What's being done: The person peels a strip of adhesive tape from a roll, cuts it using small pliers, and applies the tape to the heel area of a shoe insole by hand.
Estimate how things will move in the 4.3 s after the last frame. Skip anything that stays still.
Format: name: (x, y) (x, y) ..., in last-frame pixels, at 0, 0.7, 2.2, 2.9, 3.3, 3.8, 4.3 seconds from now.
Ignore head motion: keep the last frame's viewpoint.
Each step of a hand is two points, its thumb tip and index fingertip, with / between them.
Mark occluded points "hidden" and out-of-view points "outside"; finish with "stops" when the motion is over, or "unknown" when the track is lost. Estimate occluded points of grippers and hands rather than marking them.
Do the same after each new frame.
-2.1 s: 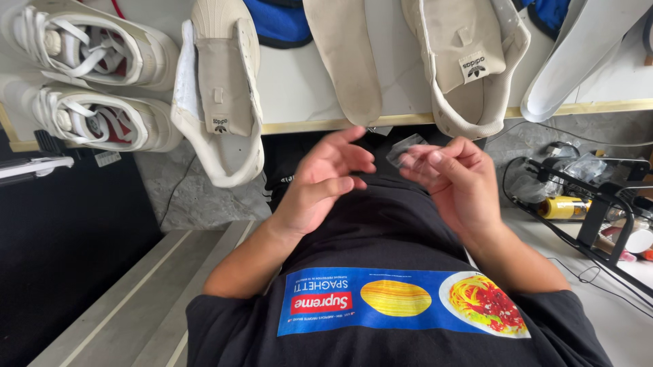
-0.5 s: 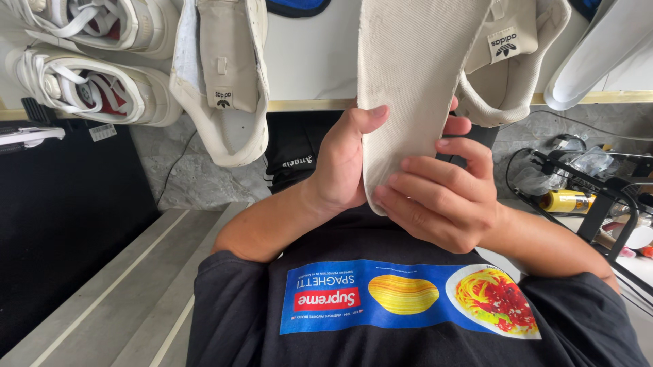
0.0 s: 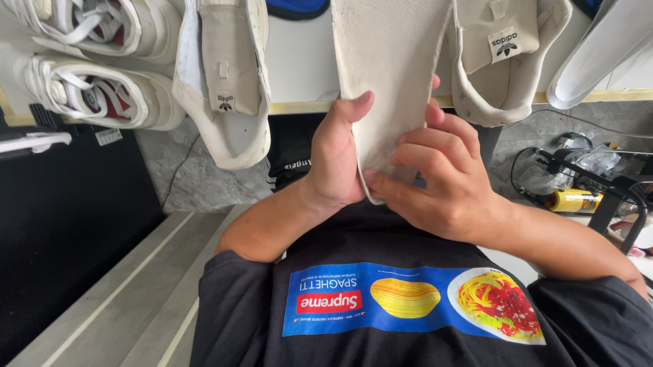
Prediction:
beige shoe insole: (390, 46) (338, 40) (341, 41) (320, 37) (307, 36) (315, 39) (279, 42)
piece of clear adhesive tape: (375, 178) (423, 166) (423, 156) (424, 141) (490, 110) (416, 149) (421, 139)
left hand: (363, 91)/(428, 89) (325, 104)/(394, 81) (394, 145)/(386, 95) (390, 135)/(356, 44) (373, 114)/(354, 48) (351, 133)/(390, 87) (335, 129)/(326, 20)
right hand: (383, 186)/(372, 174) (451, 176)/(454, 162) (454, 160)/(423, 150) (468, 151)/(455, 152) (516, 117)/(506, 123) (401, 176)/(397, 168) (405, 181)/(407, 176)

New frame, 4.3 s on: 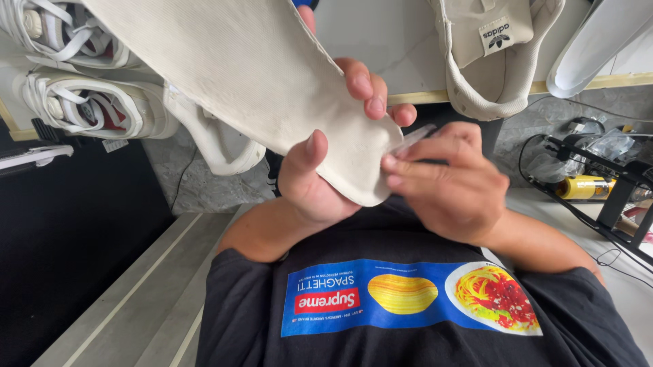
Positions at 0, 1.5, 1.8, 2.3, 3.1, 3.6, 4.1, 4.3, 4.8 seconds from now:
beige shoe insole: (240, 66) (171, 71) (205, 77) (152, 120) (129, 143) (164, 203) (154, 233) (145, 224) (140, 169)
piece of clear adhesive tape: (410, 142) (415, 119) (412, 115) (430, 117) (384, 169) (416, 165) (474, 147) (469, 139) (468, 132)
left hand: (313, 142)/(304, 30) (316, 176)/(261, 25) (351, 155)/outside (371, 180)/(339, 74) (309, 251)/(347, 103) (284, 232)/(334, 126) (295, 254)/(322, 139) (292, 253)/(310, 131) (350, 207)/(355, 86)
right hand: (396, 184)/(397, 180) (394, 159)/(400, 153) (411, 131)/(412, 126) (461, 122)/(458, 109) (373, 192)/(371, 186) (457, 175)/(444, 173) (532, 163)/(508, 161) (536, 155)/(510, 146) (526, 151)/(496, 144)

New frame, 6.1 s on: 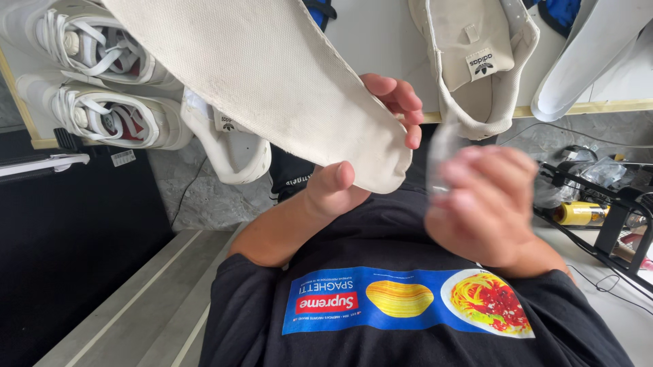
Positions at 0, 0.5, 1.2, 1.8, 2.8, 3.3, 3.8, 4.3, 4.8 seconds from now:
beige shoe insole: (260, 71) (224, 74) (204, 85) (253, 81) (305, 73) (305, 91) (301, 73) (305, 79) (291, 82)
piece of clear adhesive tape: (441, 158) (390, 152) (447, 125) (369, 173) (382, 113) (415, 95) (375, 110) (384, 118) (426, 114)
left hand: (344, 175)/(387, 85) (332, 181)/(381, 110) (330, 182)/(363, 94) (312, 175)/(368, 96) (366, 133)/(386, 82) (369, 133)/(377, 89) (364, 139)/(390, 90) (340, 128)/(379, 81) (319, 137)/(357, 80)
right hand: (442, 175)/(459, 173) (387, 178)/(382, 167) (466, 163)/(474, 147) (374, 195)/(368, 184) (384, 137)/(377, 127) (446, 99)/(431, 93) (380, 130)/(374, 120) (384, 142)/(376, 133) (455, 131)/(443, 126)

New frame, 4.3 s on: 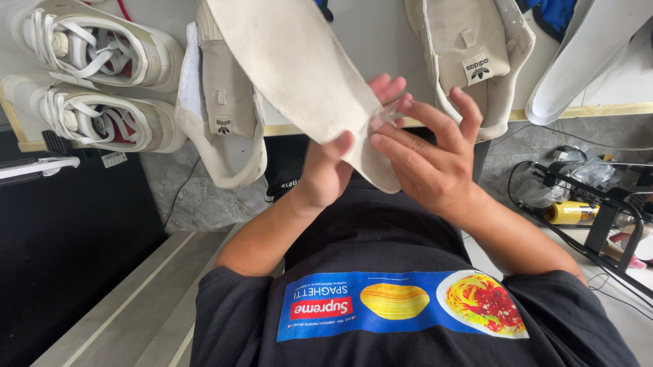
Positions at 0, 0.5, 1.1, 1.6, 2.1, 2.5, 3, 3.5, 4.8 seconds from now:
beige shoe insole: (306, 76) (291, 80) (289, 90) (253, 121) (232, 136) (233, 191) (267, 232) (253, 180) (294, 149)
piece of clear adhesive tape: (386, 117) (429, 113) (361, 179) (393, 189) (440, 179) (415, 164) (368, 179) (395, 168) (426, 149)
left hand: (342, 128)/(381, 80) (320, 137)/(359, 79) (313, 153)/(364, 61) (315, 183)/(362, 93) (288, 177)/(303, 101) (307, 206)/(307, 126) (327, 235)/(308, 158) (317, 211)/(291, 128) (315, 191)/(296, 118)
right hand: (386, 142)/(377, 132) (458, 131)/(446, 126) (365, 187)/(373, 163) (423, 193)/(451, 133) (467, 211)/(491, 173) (440, 189)/(431, 179) (360, 200)/(361, 187) (380, 206)/(384, 191) (442, 213)/(427, 192)

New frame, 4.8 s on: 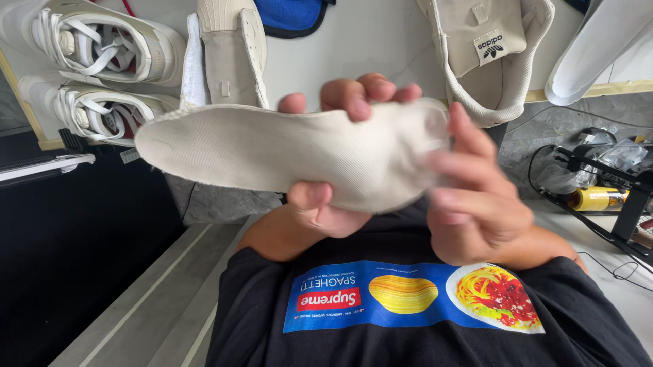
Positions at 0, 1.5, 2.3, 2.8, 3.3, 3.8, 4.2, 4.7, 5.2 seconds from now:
beige shoe insole: (296, 151) (328, 134) (334, 133) (334, 120) (335, 126) (357, 104) (354, 100) (378, 95) (379, 109)
piece of clear adhesive tape: (434, 148) (512, 101) (421, 130) (495, 106) (384, 136) (443, 105) (463, 100) (401, 104) (428, 100)
left hand: (319, 193)/(297, 120) (345, 149)/(369, 87) (348, 159)/(399, 98) (350, 143)/(374, 80) (363, 157)/(387, 111) (363, 138)/(385, 103) (361, 143)/(387, 94) (342, 122)/(395, 90) (326, 109)/(399, 102)
right hand: (451, 215)/(436, 192) (509, 148)/(496, 127) (422, 153)/(421, 143) (526, 135)/(511, 115) (393, 151)/(388, 141) (479, 100)/(461, 103) (484, 125)/(478, 109) (385, 128)/(379, 116) (475, 95)/(449, 92)

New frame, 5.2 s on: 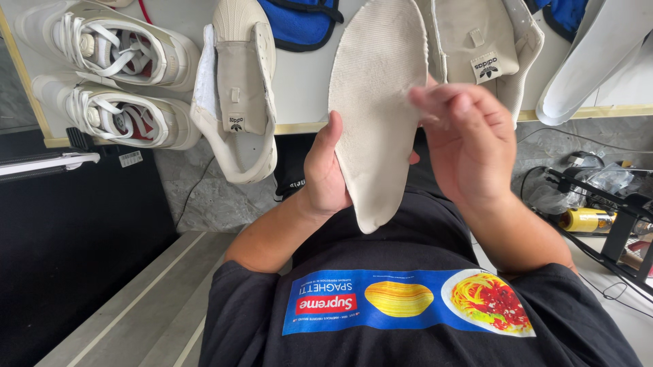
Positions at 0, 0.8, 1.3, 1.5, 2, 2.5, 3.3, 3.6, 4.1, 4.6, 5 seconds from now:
beige shoe insole: (377, 112) (375, 114) (380, 113) (379, 112) (381, 116) (356, 118) (386, 149) (382, 158) (396, 160) (378, 155) (373, 167)
piece of clear adhesive tape: (423, 104) (358, 151) (361, 145) (372, 144) (385, 168) (418, 164) (403, 70) (394, 103) (414, 88) (467, 60) (415, 98)
left hand: (328, 109)/(396, 107) (318, 101)/(396, 66) (323, 97)/(413, 74) (318, 100)/(407, 66) (320, 103)/(411, 83) (298, 108)/(381, 72) (340, 174)/(381, 103) (363, 163)/(373, 111) (353, 133)/(375, 121) (330, 114)/(356, 115) (338, 141)/(358, 144)
right hand: (465, 100)/(442, 97) (368, 173)/(356, 168) (369, 165)/(360, 163) (375, 158)/(375, 156) (384, 179)/(388, 179) (434, 174)/(437, 167) (392, 114)/(390, 96) (384, 134)/(379, 122) (453, 122)/(430, 115) (480, 113)/(467, 93) (394, 137)/(388, 129)

